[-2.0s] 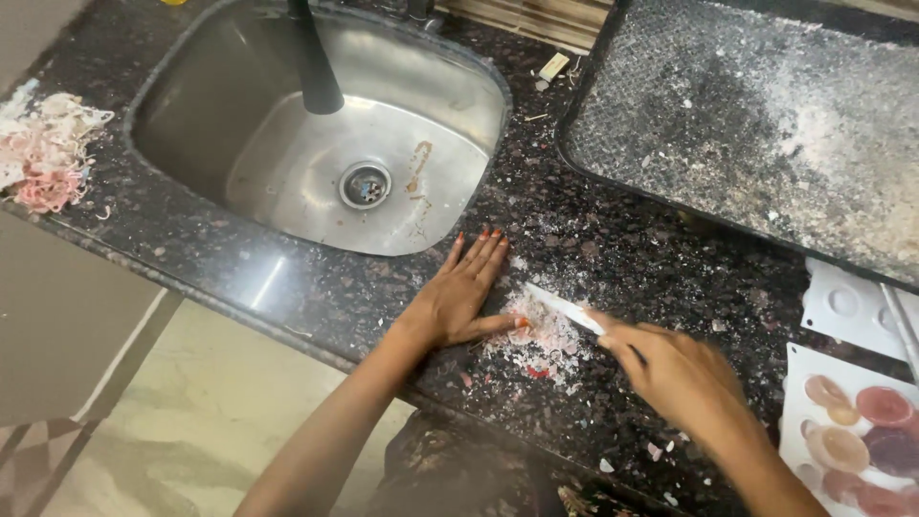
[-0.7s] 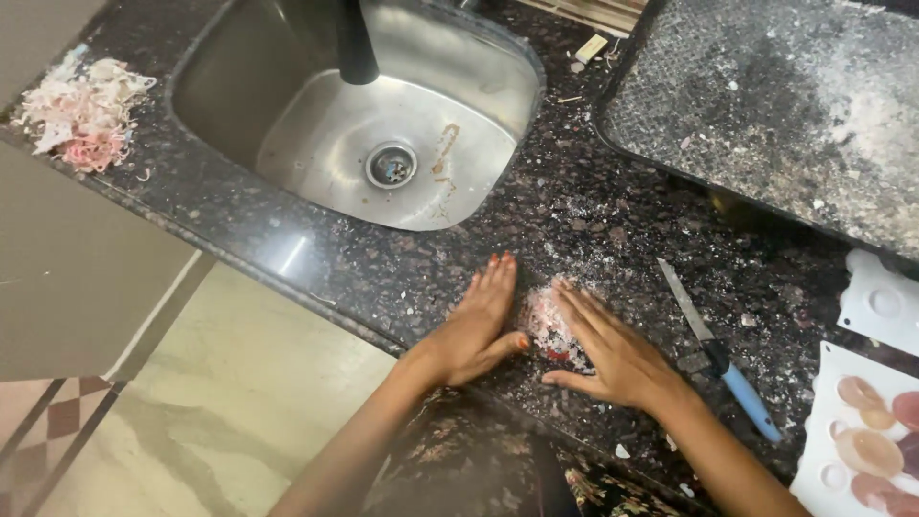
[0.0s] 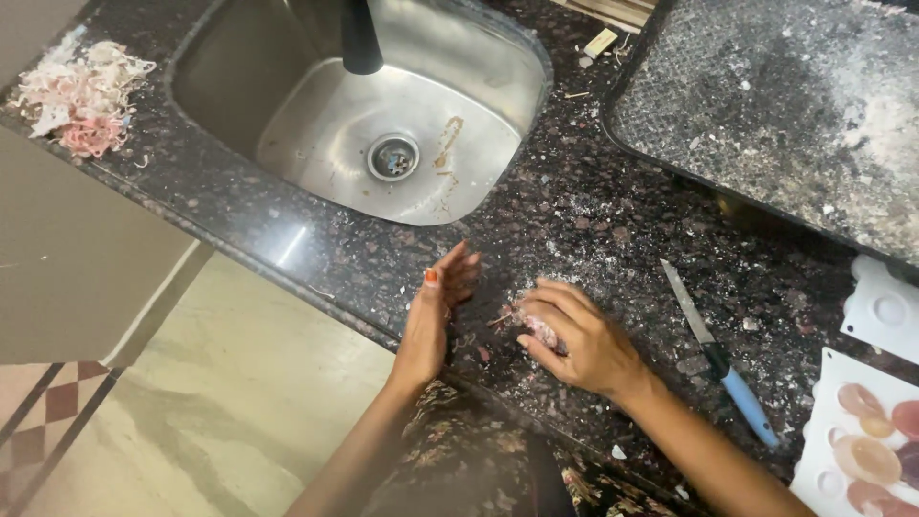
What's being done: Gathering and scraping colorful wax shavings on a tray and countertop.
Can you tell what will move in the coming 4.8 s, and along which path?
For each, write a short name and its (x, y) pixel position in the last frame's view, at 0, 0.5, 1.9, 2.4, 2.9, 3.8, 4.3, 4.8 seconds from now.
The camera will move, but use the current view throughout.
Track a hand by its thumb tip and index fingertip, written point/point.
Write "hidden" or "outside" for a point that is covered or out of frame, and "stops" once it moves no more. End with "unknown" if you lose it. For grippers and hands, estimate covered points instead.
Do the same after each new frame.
blue-handled knife: (717, 355) (717, 355) hidden hidden hidden (801, 386) (797, 426) (764, 399)
clump of pink wax shavings: (538, 325) (522, 312) (154, 145) hidden hidden hidden hidden hidden
left hand: (426, 273)/(462, 245) (434, 271)/(470, 250) (66, 214)/(93, 182) (81, 179)/(77, 158) (83, 169)/(55, 152) (539, 277)/(546, 244) (552, 319)/(555, 272) (557, 334)/(562, 272)
right hand: (524, 336)/(520, 311) (517, 321)/(523, 310) (131, 127)/(150, 144) (14, 86)/(24, 86) (201, 168)/(190, 151) (780, 398)/(798, 376) (765, 434)/(795, 398) (743, 417)/(752, 379)

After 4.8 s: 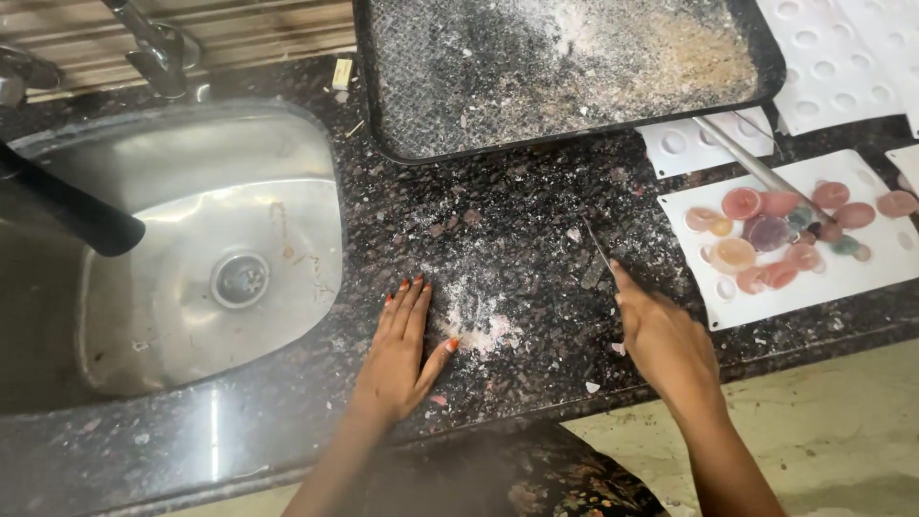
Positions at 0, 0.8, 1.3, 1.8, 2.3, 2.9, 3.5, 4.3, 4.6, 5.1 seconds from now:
blue-handled knife: (622, 284) (537, 332) (530, 292) (512, 292) (500, 222) (474, 209) (530, 335) (540, 319) (525, 333) (549, 344)
small clump of pink and white wax crumbs: (481, 329) (481, 329) (481, 329) (481, 329) (481, 329) (481, 329) (479, 346) (478, 339) (466, 341) (466, 348)
left hand: (451, 339)/(423, 284) (464, 348)/(415, 280) (480, 380)/(412, 284) (483, 382)/(413, 286) (479, 381)/(403, 288) (473, 375)/(398, 287) (472, 386)/(399, 281) (478, 379)/(413, 278) stops
right hand: (623, 302)/(614, 267) (557, 348)/(532, 317) (548, 304)/(530, 276) (529, 308)/(504, 280) (516, 230)/(501, 225) (478, 221)/(460, 202) (545, 340)/(505, 330) (512, 318)/(522, 306) (499, 334)/(506, 334) (532, 350)/(547, 362)

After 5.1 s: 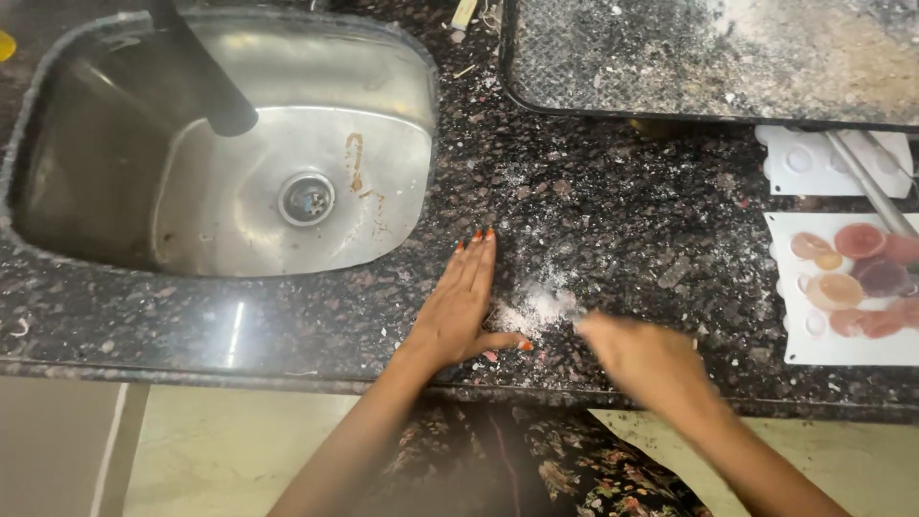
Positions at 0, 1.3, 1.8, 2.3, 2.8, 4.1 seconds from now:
blue-handled knife: (606, 330) (608, 344) (659, 332) (621, 366) (705, 334) (716, 319)
left hand: (525, 349)/(485, 238) (527, 345)/(486, 237) (528, 341)/(485, 232) (531, 339)/(486, 231) (536, 339)/(490, 225) (468, 288)/(432, 262)
right hand: (588, 332)/(599, 348) (593, 334)/(592, 342) (643, 333)/(646, 341) (599, 353)/(603, 356) (681, 349)/(679, 347) (696, 356)/(682, 343)

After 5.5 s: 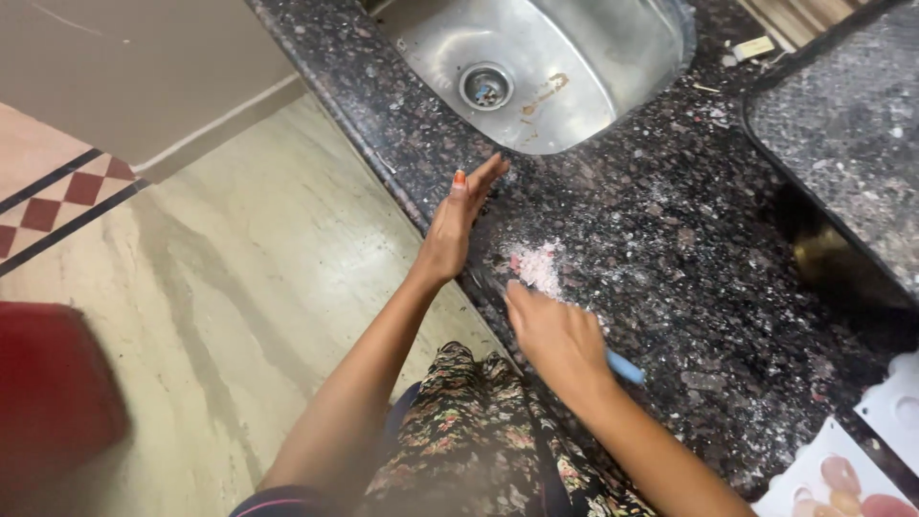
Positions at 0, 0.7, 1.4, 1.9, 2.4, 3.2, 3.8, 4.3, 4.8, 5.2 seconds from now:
blue-handled knife: (557, 323) (569, 340) (653, 371) (612, 285) (602, 315) (584, 306) (646, 340) (705, 325) (706, 340) (706, 340)
small clump of pink and white wax crumbs: (536, 267) (539, 260) (539, 260) (533, 253) (546, 222) (546, 222) (546, 222) (546, 222) (546, 222) (504, 226)
left hand: (456, 179)/(496, 155) (467, 182)/(499, 161) (512, 207)/(523, 180) (510, 205)/(517, 180) (506, 199)/(516, 177) (457, 179)/(482, 151) (563, 318)/(581, 291) (536, 245)/(551, 237) (460, 198)/(468, 169) (399, 164)/(414, 135)
right hand: (513, 307)/(522, 307) (531, 313)/(538, 317) (627, 384)/(614, 369) (594, 287)/(581, 284) (577, 307)/(568, 303) (558, 289)/(552, 288) (581, 311)/(589, 318) (690, 324)/(693, 299) (538, 314)/(610, 265) (485, 217)/(512, 177)

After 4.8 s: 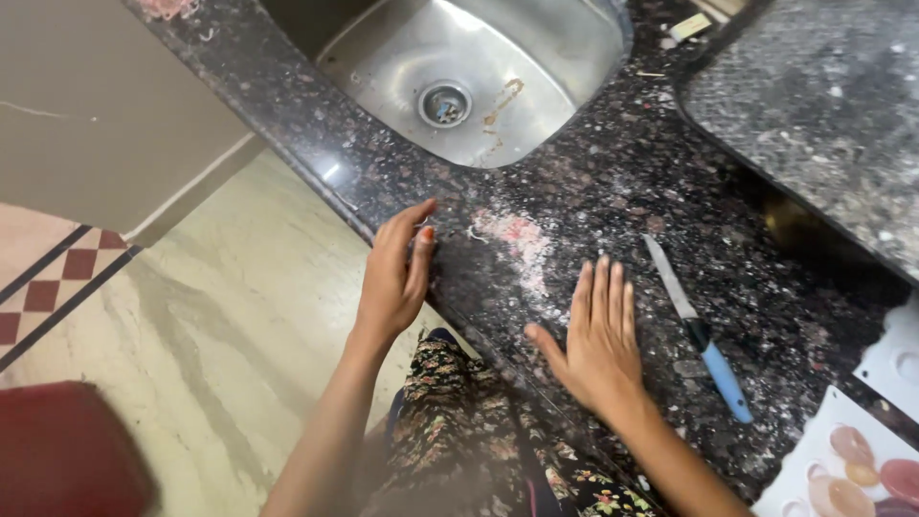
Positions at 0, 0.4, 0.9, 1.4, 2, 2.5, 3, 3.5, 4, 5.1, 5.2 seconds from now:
small clump of pink and white wax crumbs: (517, 236) (481, 249) (509, 266) (500, 264) (494, 263) (496, 236) (464, 230) (397, 208) (389, 209) (304, 130) (281, 100)
left hand: (431, 234)/(434, 205) (365, 215)/(376, 183) (463, 302)/(451, 199) (491, 311)/(516, 211) (421, 185)/(443, 176) (474, 194)/(514, 211) (499, 213)/(509, 223) (407, 183)/(430, 190) (401, 182)/(425, 190) (343, 121)/(357, 112) (288, 75)/(298, 67)
right hand: (532, 328)/(592, 267) (462, 243)/(481, 200) (567, 362)/(664, 355) (485, 303)/(542, 245) (496, 315)/(475, 273) (503, 240)/(499, 225) (477, 236)/(475, 214) (478, 280)/(553, 247) (514, 335)/(488, 306) (292, 106)/(292, 87) (235, 69)/(228, 37)

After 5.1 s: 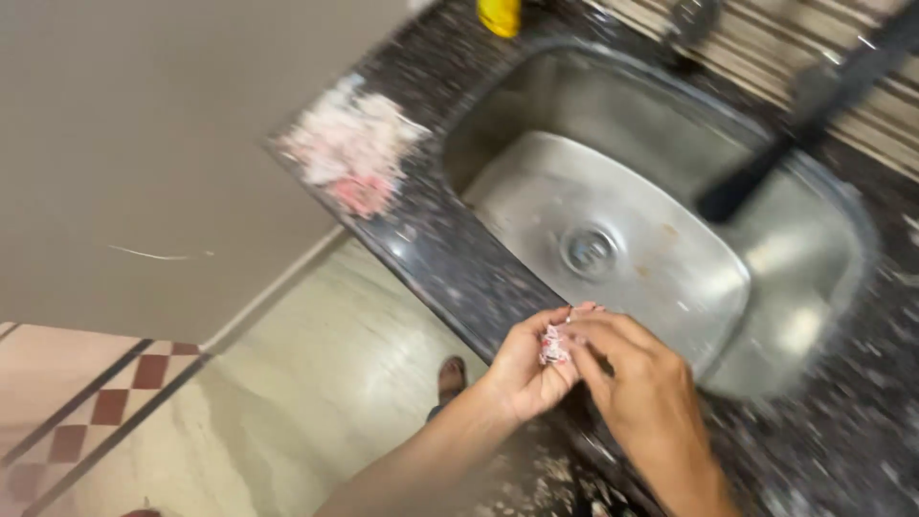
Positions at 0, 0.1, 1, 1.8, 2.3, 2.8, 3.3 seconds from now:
small clump of pink and white wax crumbs: (554, 345) (508, 292) hidden hidden hidden hidden hidden
left hand: (558, 308)/(581, 304) (507, 258)/(526, 257) (180, 22)/(253, 12) (450, 81)/(461, 91) (827, 451)/(835, 395) outside outside
right hand: (575, 343)/(573, 320) (534, 312)/(533, 280) (335, 37)/(361, 42) (530, 195)/(572, 133) outside outside outside

